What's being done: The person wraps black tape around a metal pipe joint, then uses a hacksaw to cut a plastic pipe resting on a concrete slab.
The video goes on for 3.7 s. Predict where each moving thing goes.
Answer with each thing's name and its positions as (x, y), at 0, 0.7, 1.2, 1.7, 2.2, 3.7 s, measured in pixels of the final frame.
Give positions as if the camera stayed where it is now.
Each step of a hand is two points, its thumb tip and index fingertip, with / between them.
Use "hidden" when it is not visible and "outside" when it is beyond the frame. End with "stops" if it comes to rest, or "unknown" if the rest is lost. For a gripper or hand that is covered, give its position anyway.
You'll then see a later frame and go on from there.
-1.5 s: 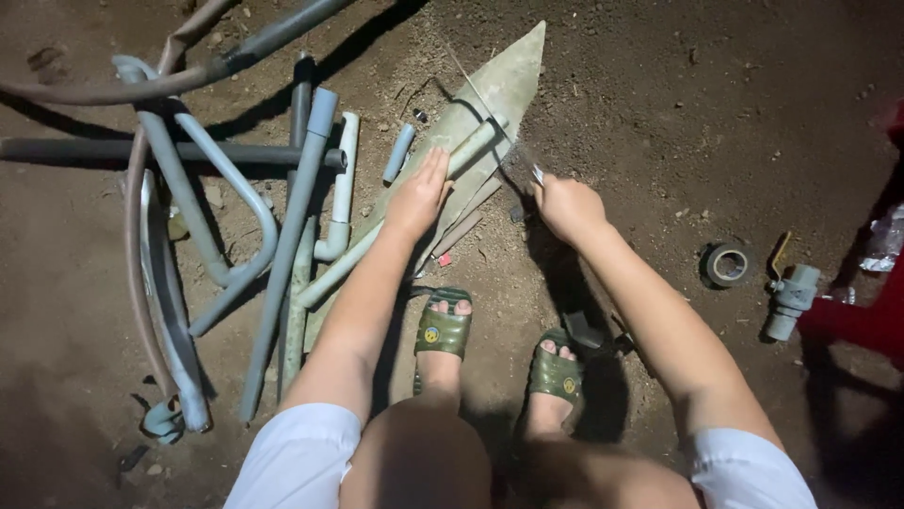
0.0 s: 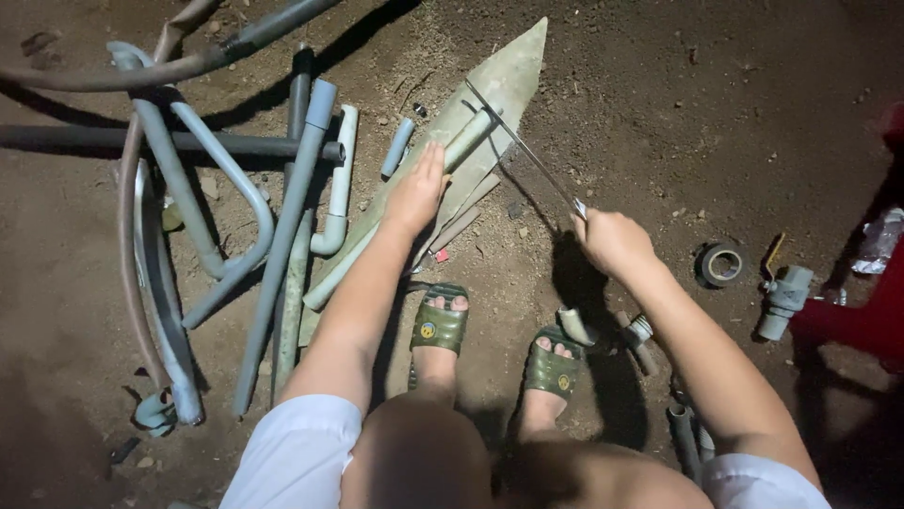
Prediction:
hacksaw: (531, 156) (524, 155) (543, 189) (512, 144) (515, 137) (494, 105)
right hand: (574, 220)/(587, 229) (558, 224)/(568, 234) (578, 265)/(587, 276) (550, 208)/(563, 218) (556, 196)/(566, 211) (525, 169)/(534, 179)

